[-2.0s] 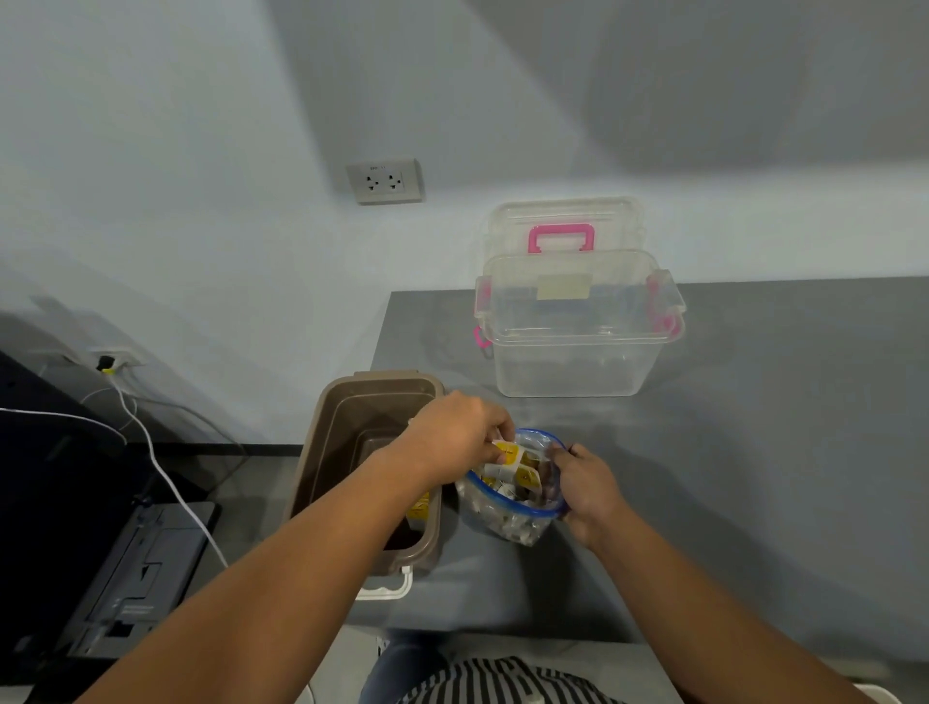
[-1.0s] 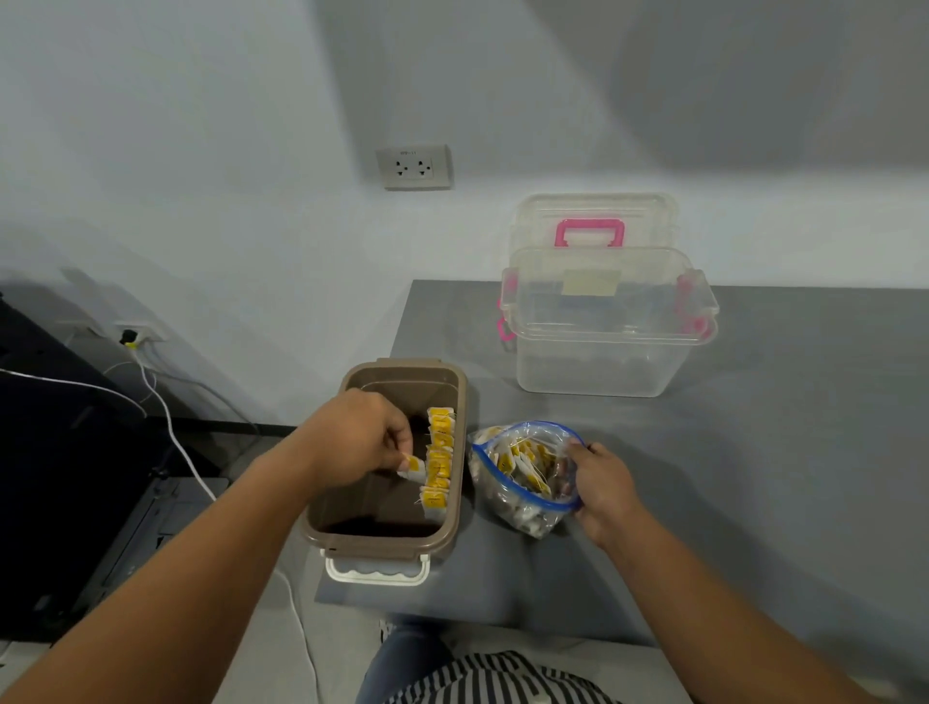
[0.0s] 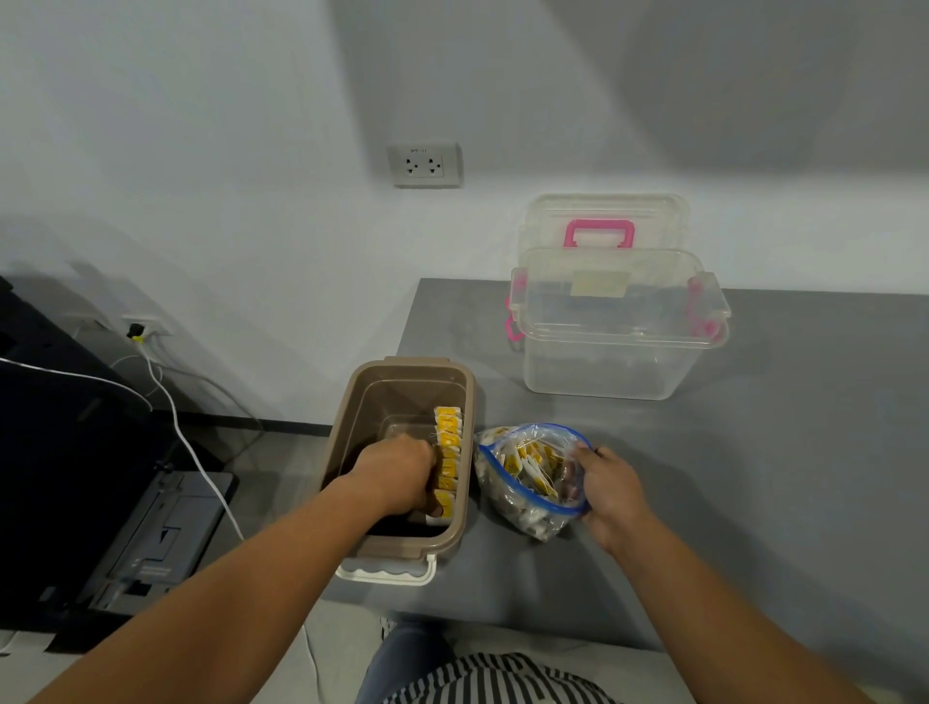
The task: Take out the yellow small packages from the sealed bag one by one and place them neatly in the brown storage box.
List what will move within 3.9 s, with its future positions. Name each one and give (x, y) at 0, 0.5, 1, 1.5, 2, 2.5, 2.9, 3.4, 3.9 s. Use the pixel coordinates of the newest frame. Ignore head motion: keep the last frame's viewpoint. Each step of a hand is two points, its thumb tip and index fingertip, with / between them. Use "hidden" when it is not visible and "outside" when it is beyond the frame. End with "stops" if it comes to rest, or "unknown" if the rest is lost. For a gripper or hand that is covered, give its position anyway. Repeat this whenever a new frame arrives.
clear zip bag with blue seal: (533, 480) (530, 481) (547, 497) (545, 495) (532, 479) (529, 471) stops
small yellow packet: hidden hidden hidden (554, 471) (525, 414) (415, 461) (416, 518) (435, 518) (445, 510)
left hand: (439, 503)/(429, 485) (471, 424)/(457, 422) (545, 481)/(555, 469) (547, 457)/(544, 458) (518, 407)/(519, 403) (407, 450)/(411, 449) (414, 506)/(416, 509) (435, 509)/(424, 501) (438, 509)/(426, 512)

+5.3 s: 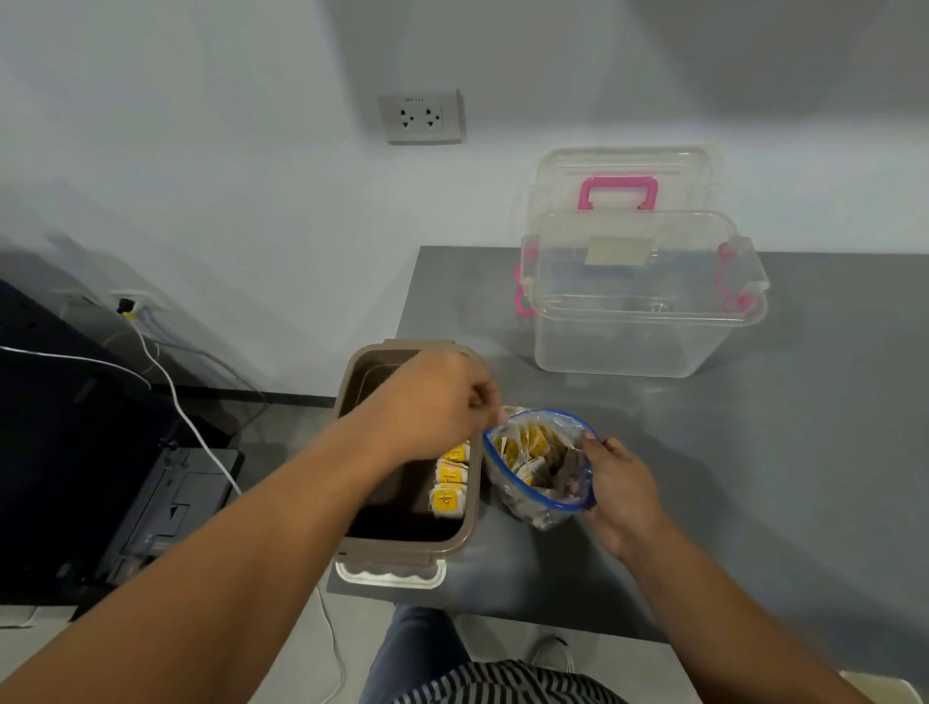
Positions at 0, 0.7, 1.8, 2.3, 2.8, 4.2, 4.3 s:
clear zip bag with blue seal: (539, 467) (561, 483) (543, 469) stops
small yellow packet: hidden hidden (459, 396) (416, 510) (443, 507) stops
left hand: (507, 412)/(497, 413) (533, 448)/(535, 457) (449, 386)/(452, 386) (414, 491)/(419, 495) (431, 491)/(441, 493) (443, 515)/(429, 510) (445, 499)/(429, 493)
right hand: (581, 439)/(567, 444) (597, 441)/(588, 456) (588, 436)/(577, 446) (581, 435)/(568, 435) stops

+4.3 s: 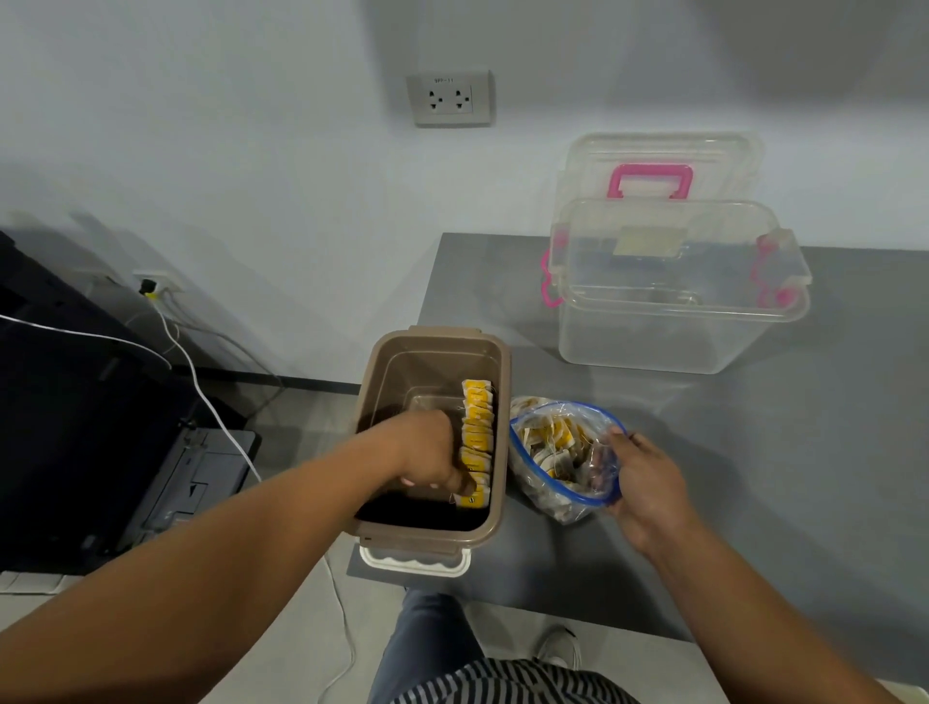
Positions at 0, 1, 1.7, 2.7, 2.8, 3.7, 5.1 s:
clear zip bag with blue seal: (563, 457) (592, 483) (583, 472) (563, 446) (561, 443) (559, 439) (587, 453)
small yellow packet: hidden hidden (598, 437) (442, 444) (438, 471) hidden hidden
left hand: (468, 489)/(453, 482) (566, 431)/(590, 436) (589, 423)/(601, 423) (434, 433)/(441, 434) (438, 462)/(446, 459) (453, 483)/(462, 480) (558, 398)/(578, 411)
right hand: (608, 435)/(593, 433) (624, 440)/(618, 460) (625, 426)/(608, 443) (607, 414)/(594, 422) (602, 417)/(590, 422) (606, 410)/(587, 411) (620, 403)/(606, 430)

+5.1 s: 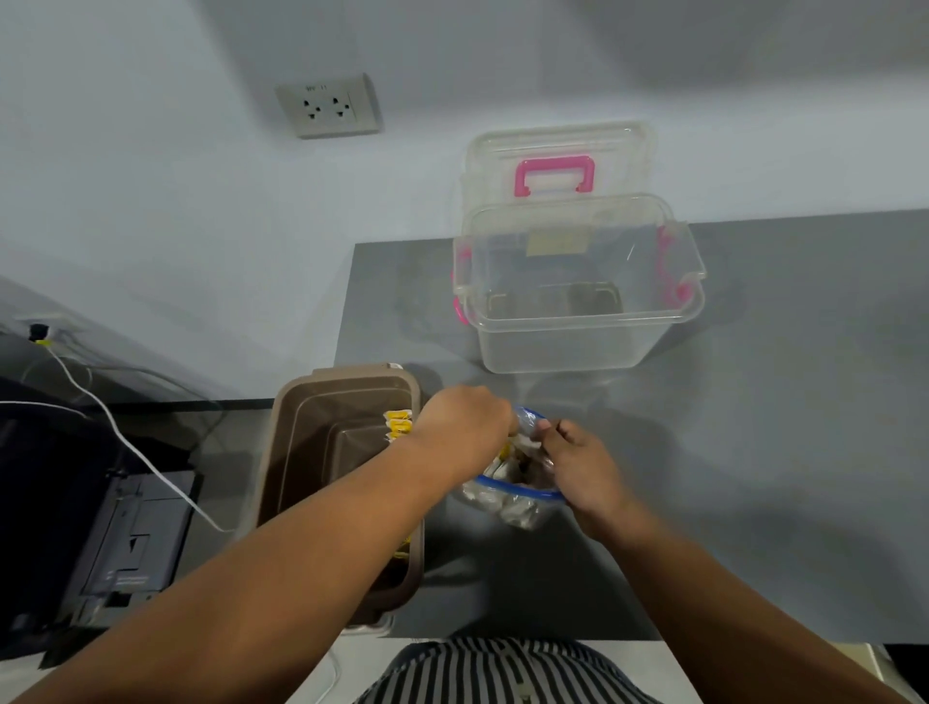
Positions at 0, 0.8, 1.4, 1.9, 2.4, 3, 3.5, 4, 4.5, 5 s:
clear zip bag with blue seal: (512, 475) (513, 467) (497, 465) (480, 454) (483, 454) (485, 454) (486, 456) (486, 457) stops
small yellow packet: hidden (514, 433) (490, 410) (354, 451) (355, 561) hidden hidden (395, 545) stops
left hand: (477, 424)/(500, 432) (510, 412)/(517, 406) (487, 396)/(494, 394) (355, 447)/(363, 438) (364, 558)/(370, 552) (388, 539)/(407, 532) (383, 541)/(395, 537) (394, 533)/(396, 522) (377, 530)/(383, 524) (381, 530)/(384, 514)
right hand: (539, 420)/(529, 447) (549, 413)/(535, 438) (539, 419)/(524, 438) (525, 415)/(508, 431) (523, 416)/(506, 433) (525, 418)/(506, 429) (527, 420)/(510, 429) (529, 424)/(510, 432) (529, 426)/(512, 433) (533, 433)/(513, 444)

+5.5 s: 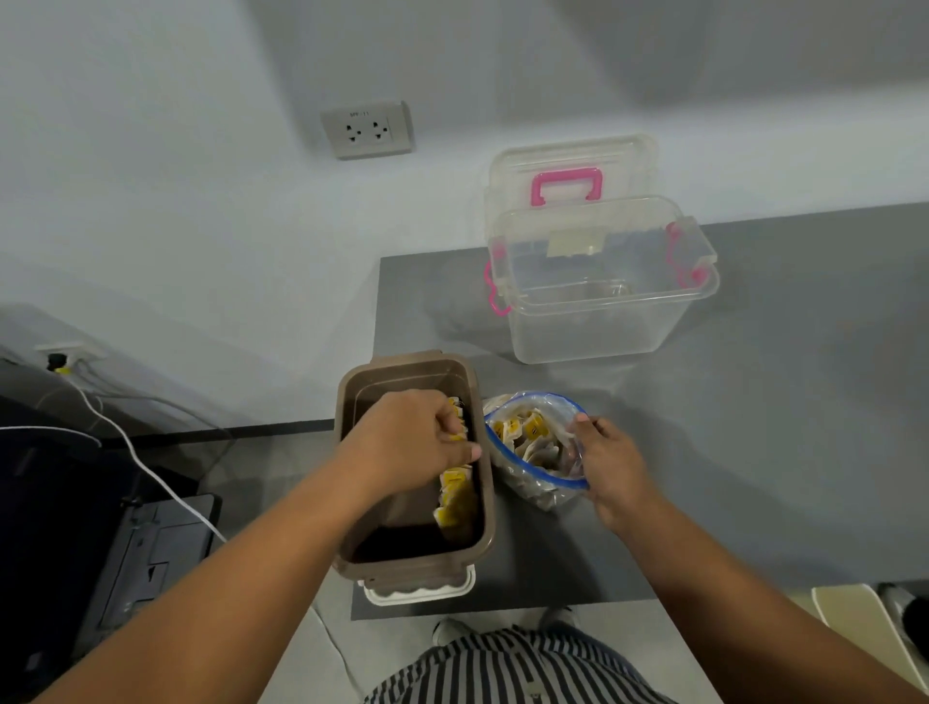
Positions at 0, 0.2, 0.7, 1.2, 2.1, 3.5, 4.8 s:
clear zip bag with blue seal: (537, 449) (550, 456) (573, 480) (570, 473) (553, 450) (539, 443) (573, 463)
small yellow packet: hidden hidden hidden (561, 456) (543, 393) (420, 415) (435, 420)
left hand: (479, 449)/(458, 435) (535, 424)/(528, 415) (552, 451)/(549, 450) (546, 436)/(568, 435) (554, 408)/(548, 396) (399, 421)/(406, 424) (552, 420)/(554, 419)
right hand: (577, 415)/(560, 429) (585, 415)/(569, 434) (594, 430)/(588, 452) (596, 423)/(586, 443) (588, 405)/(575, 422) (576, 405)/(560, 417) (594, 415)/(577, 433)

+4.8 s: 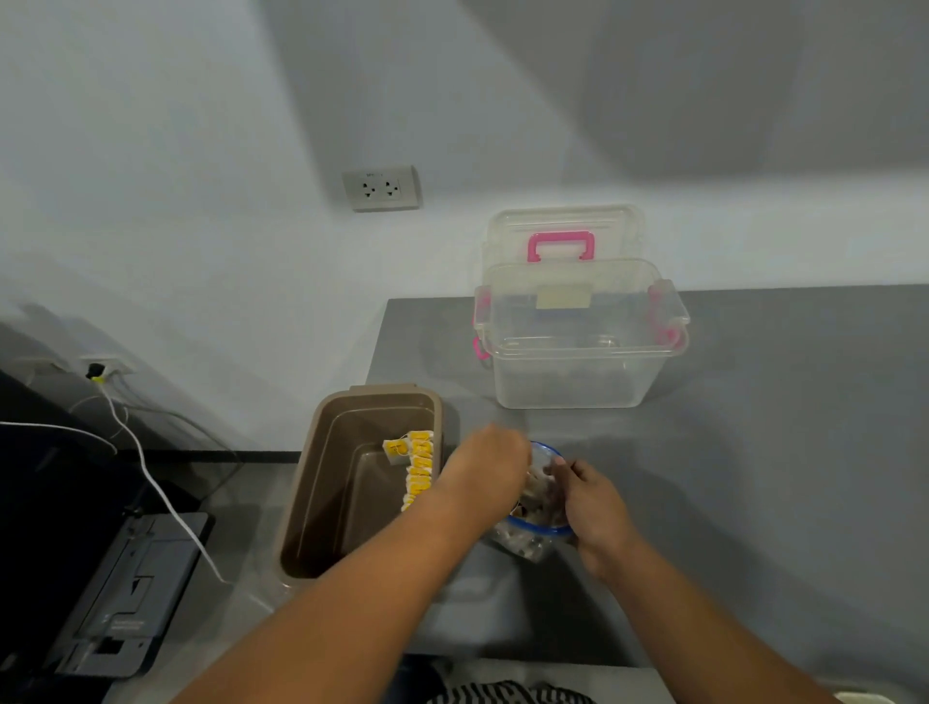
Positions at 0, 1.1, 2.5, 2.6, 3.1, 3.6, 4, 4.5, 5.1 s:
small yellow packet: hidden (533, 503) (380, 435) (380, 453) (396, 456) stops
left hand: (512, 461)/(516, 461) (517, 480)/(521, 480) (357, 421)/(368, 429) (359, 435)/(372, 443) (381, 448)/(386, 455) (398, 421)/(399, 424) (530, 459)/(538, 457) (505, 479)/(517, 459) (519, 485)/(540, 468)
right hand: (556, 461)/(539, 477) (573, 503)/(564, 488) (557, 467)/(549, 481) (557, 468)/(548, 483) (562, 470)/(553, 484) (560, 469)/(548, 483) (560, 469)/(543, 483) (560, 471)/(556, 491) (565, 462)/(564, 481)

